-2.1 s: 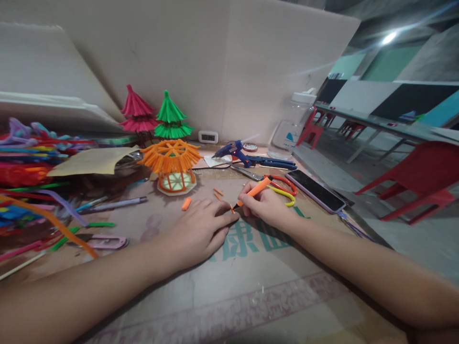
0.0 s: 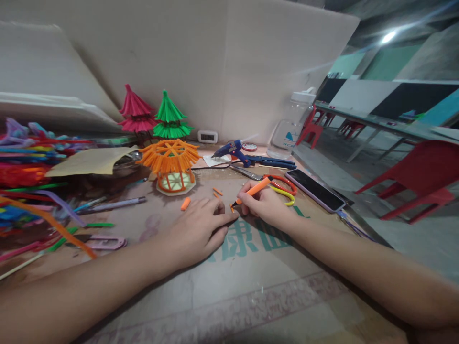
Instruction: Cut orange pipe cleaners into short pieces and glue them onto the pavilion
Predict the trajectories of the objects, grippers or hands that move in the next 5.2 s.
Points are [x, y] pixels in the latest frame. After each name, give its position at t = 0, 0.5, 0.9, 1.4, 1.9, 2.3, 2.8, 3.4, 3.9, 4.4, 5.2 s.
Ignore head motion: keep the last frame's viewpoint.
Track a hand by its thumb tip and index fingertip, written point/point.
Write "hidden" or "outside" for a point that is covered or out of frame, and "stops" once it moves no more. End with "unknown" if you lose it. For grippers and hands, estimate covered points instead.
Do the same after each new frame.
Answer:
left hand: [226, 227]/[239, 221] [229, 223]/[235, 207] [229, 223]/[235, 207] [228, 223]/[237, 209] [228, 224]/[236, 209] [228, 224]/[235, 210] [228, 224]/[234, 211] [228, 224]/[233, 212] [229, 224]/[236, 211] [228, 224]/[234, 211] [228, 223]/[231, 213]

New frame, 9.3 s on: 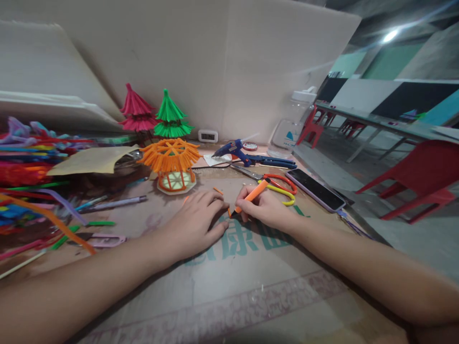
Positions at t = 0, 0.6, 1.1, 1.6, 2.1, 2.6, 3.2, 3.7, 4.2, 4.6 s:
orange marker pen: [250, 197] [281, 176] [260, 189] [257, 192] [253, 209] [259, 197] [253, 194] stops
short wooden stick colored orange: [229, 212] hidden hidden [222, 198] stops
short plain wooden stick: hidden [252, 193] [252, 193] [252, 193] [228, 224] [234, 216] stops
left hand: [228, 223]/[229, 212] [227, 222]/[233, 214] [224, 218]/[227, 205] [223, 220]/[227, 216] [223, 220]/[225, 216] [228, 224]/[233, 224] [228, 227]/[236, 224] stops
right hand: [233, 204]/[239, 206] [261, 167]/[254, 168] [255, 198]/[254, 190] [256, 202]/[251, 195] [237, 210]/[243, 208] [239, 197]/[242, 195] [236, 194]/[244, 201] [237, 197]/[245, 202] [237, 194]/[236, 201] [233, 197]/[247, 196]

